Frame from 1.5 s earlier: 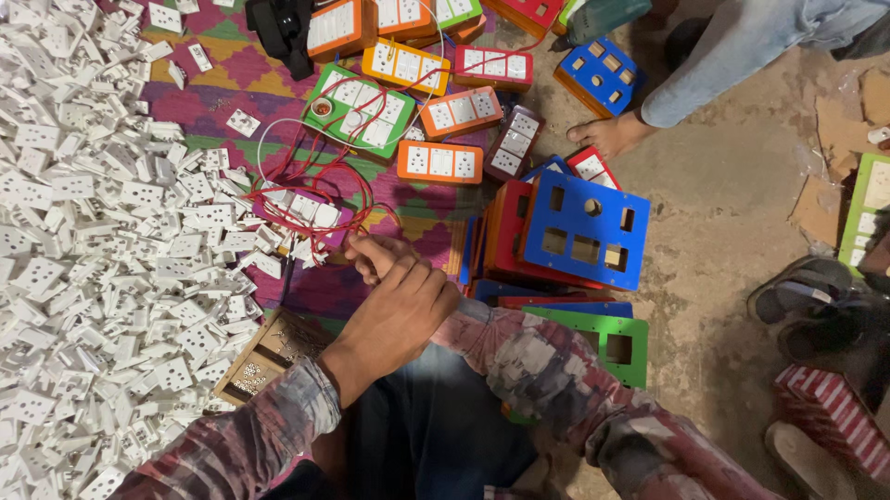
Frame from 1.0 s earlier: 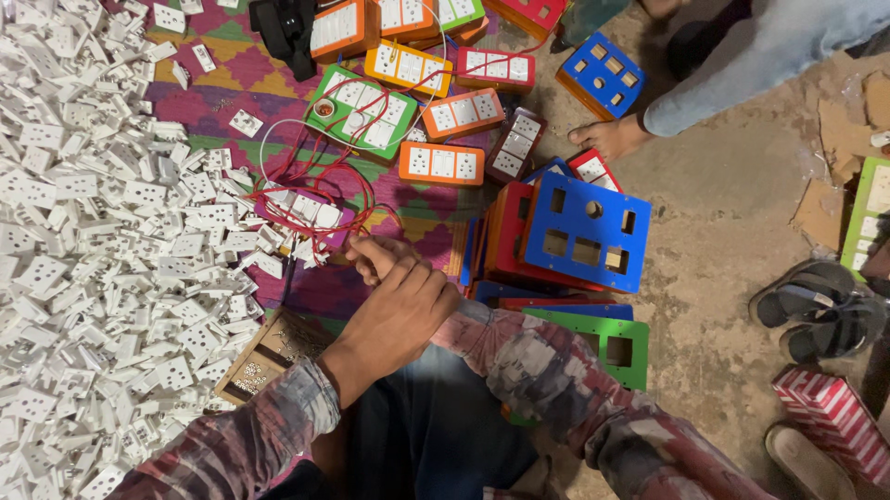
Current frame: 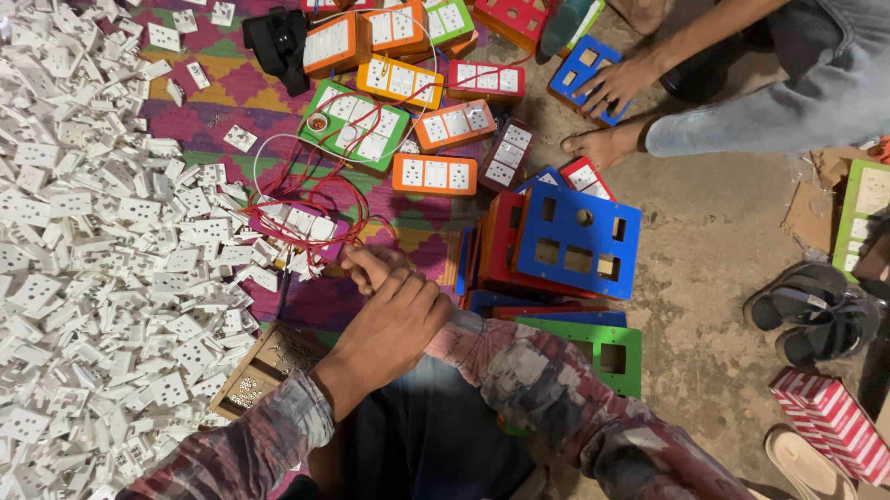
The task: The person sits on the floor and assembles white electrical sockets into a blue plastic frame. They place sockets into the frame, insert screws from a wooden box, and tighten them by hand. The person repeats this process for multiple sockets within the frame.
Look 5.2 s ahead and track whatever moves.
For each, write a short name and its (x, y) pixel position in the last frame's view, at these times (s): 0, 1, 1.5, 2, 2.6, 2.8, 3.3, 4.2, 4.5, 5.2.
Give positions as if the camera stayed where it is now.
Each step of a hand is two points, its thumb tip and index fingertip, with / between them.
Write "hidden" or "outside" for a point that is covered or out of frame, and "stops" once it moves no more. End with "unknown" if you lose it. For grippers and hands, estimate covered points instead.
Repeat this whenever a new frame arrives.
blue plastic frame with cutouts: (592, 79) (592, 79) (574, 228) (566, 234) (562, 235) (544, 235) (215, 360) outside (207, 483) (163, 351)
open wooden switchboard box: (584, 92) (584, 92) (559, 229) (549, 237) (545, 237) (529, 243) (230, 371) outside (135, 486) outside
left hand: (416, 336)/(438, 303) (499, 304)/(456, 255) (544, 251)/(498, 229) (537, 230)/(515, 241) (525, 232)/(493, 239) (501, 250)/(482, 244) (201, 391)/(205, 408) outside/(188, 488) (189, 459)/(168, 440) outside

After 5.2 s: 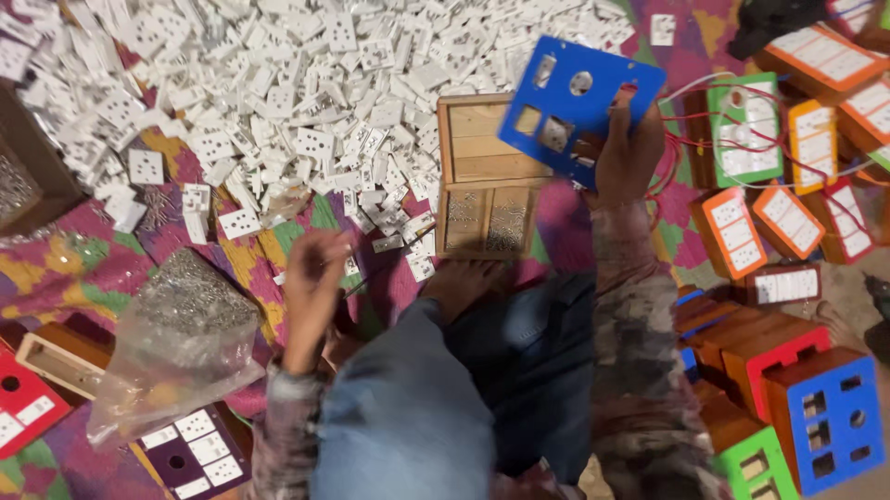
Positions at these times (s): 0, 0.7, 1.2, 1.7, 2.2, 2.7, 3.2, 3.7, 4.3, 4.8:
blue plastic frame with cutouts: (578, 111) (473, 412) (433, 399) (398, 318) (198, 277) (244, 267) (225, 267) (195, 264) (260, 238) (346, 237)
left hand: (342, 250)/(331, 234) (213, 276)/(259, 258) (279, 260)/(316, 239) (270, 265)/(306, 237) (270, 289)/(296, 252) (187, 322)/(220, 280) (183, 333)/(209, 280) (189, 308)/(193, 271) (219, 291)/(258, 242) (293, 304)/(328, 251)
right hand: (622, 94)/(611, 94) (620, 433)/(590, 414) (484, 433)/(474, 408) (567, 344)/(549, 335) (381, 306)/(372, 312) (431, 319)/(427, 323) (421, 234)/(425, 222) (318, 141)/(306, 101) (385, 175)/(391, 157) (426, 312)/(417, 310)

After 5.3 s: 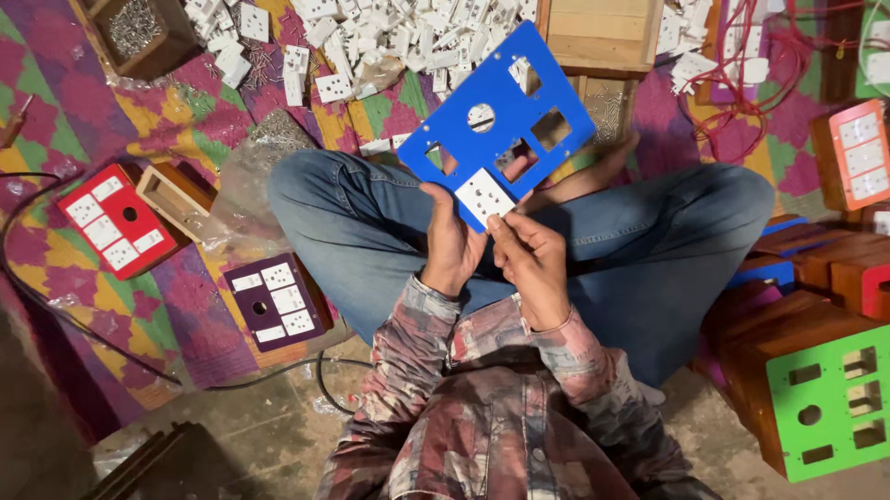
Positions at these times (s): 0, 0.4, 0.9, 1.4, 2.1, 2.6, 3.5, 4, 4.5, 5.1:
blue plastic frame with cutouts: (496, 126) (483, 142) (462, 144) (477, 135) (476, 143) (468, 144) (468, 148) (470, 149) (475, 152) (473, 157)
white electrical socket: (485, 199) (467, 202) (447, 197) (459, 193) (463, 193) (457, 194) (458, 196) stops
left hand: (422, 182)/(467, 138) (467, 191)/(449, 154) (451, 182)/(430, 148) (462, 188)/(444, 148) (470, 189)/(453, 144) (463, 191)/(443, 150) (464, 193)/(448, 151) (465, 193)/(452, 155) stops
right hand: (497, 222)/(487, 225) (505, 223)/(511, 244) (604, 130)/(604, 119) (600, 120)/(596, 112) (566, 130)/(571, 120) (557, 138)/(564, 128) (591, 138)/(587, 128) (491, 186)/(487, 178) (455, 190)/(464, 183) (474, 210)/(474, 170)

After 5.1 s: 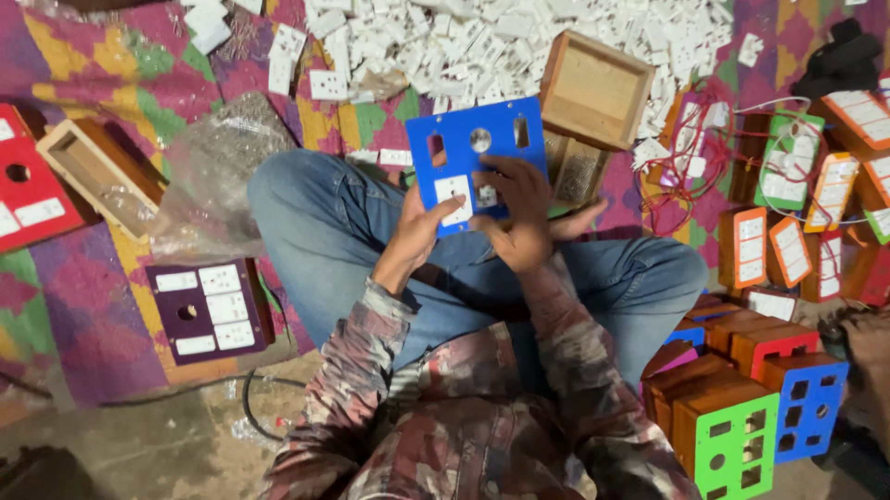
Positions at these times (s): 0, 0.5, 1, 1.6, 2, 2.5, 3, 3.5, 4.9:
blue plastic frame with cutouts: (477, 162) (516, 196) (514, 230) (482, 223) (473, 230) (447, 202) (463, 215) (479, 216) (483, 221)
white electrical socket: (453, 199) (495, 219) (518, 238) (517, 195) (509, 201) (472, 163) (490, 176) (509, 180) (506, 187)
left hand: (461, 201)/(454, 158) (455, 213)/(430, 151) (477, 300)/(509, 226) (435, 220)/(470, 224) (442, 236)/(472, 245) (414, 200)/(461, 179) (435, 213)/(477, 196) (454, 202)/(498, 202) (477, 218)/(487, 194)
right hand: (469, 215)/(481, 175) (526, 221)/(513, 189) (551, 242)/(528, 220) (510, 224)/(507, 206) (489, 226)/(522, 197) (515, 174)/(514, 160) (568, 147)/(576, 142) (566, 146)/(572, 139) (509, 194)/(519, 186)

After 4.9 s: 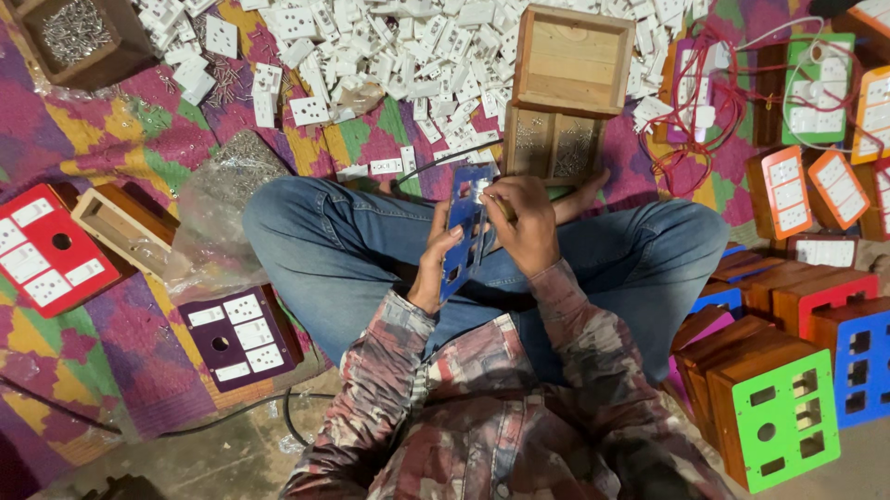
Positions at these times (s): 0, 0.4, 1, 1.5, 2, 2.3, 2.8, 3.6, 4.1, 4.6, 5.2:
blue plastic frame with cutouts: (466, 229) (464, 232) (475, 238) (477, 237) (477, 236) (481, 239) (480, 235) (469, 237) (454, 239) (495, 238) (501, 232)
white electrical socket: (483, 190) (483, 192) (502, 203) (504, 204) (508, 199) (510, 199) (513, 199) (499, 194) (468, 201) (463, 208) (470, 205)
left hand: (457, 228)/(467, 200) (454, 224)/(467, 197) (464, 232)/(479, 203) (454, 226)/(489, 226) (447, 224)/(488, 224) (449, 231)/(485, 233) (445, 228)/(484, 230) (432, 224)/(463, 224) (445, 225)/(460, 206) (477, 226)/(458, 214) (483, 222)/(455, 204)
right hand: (484, 199)/(491, 189) (483, 200)/(491, 189) (511, 177)/(501, 167) (512, 178)/(503, 167) (508, 194)/(509, 166) (509, 184)/(511, 164) (513, 191)/(520, 163) (504, 186)/(508, 163) (527, 154)/(513, 154) (537, 147)/(540, 143) (549, 140)/(559, 143)

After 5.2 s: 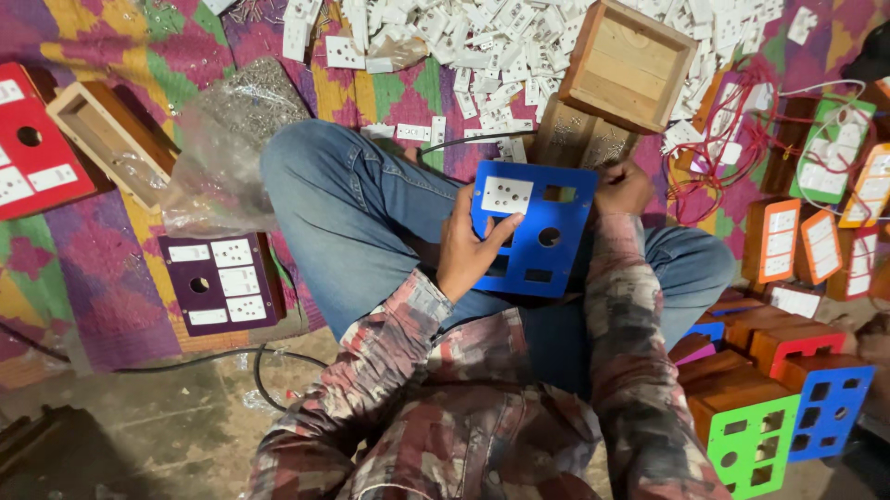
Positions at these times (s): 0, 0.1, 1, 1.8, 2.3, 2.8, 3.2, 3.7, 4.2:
blue plastic frame with cutouts: (531, 231) (532, 231) (526, 223) (534, 234) (542, 226) (473, 216) (455, 195) (468, 195) (465, 188)
white electrical socket: (506, 196) (508, 199) (501, 194) (514, 195) (519, 184) (502, 173) (487, 155) (503, 157) (502, 152)
left hand: (515, 216)/(490, 191) (510, 211)/(490, 188) (502, 209)/(488, 181) (526, 226)/(481, 181) (560, 287)/(501, 171) (467, 210)/(485, 173) (416, 177)/(482, 160) (424, 179)/(497, 159) (416, 165)/(500, 156)
right hand: (595, 148)/(604, 153) (594, 154)/(604, 154) (506, 203)/(501, 197) (585, 189)/(560, 196) (590, 213)/(562, 200) (577, 190)/(558, 181) (582, 155)/(586, 145) (586, 159)/(595, 145) (560, 170)/(584, 153)

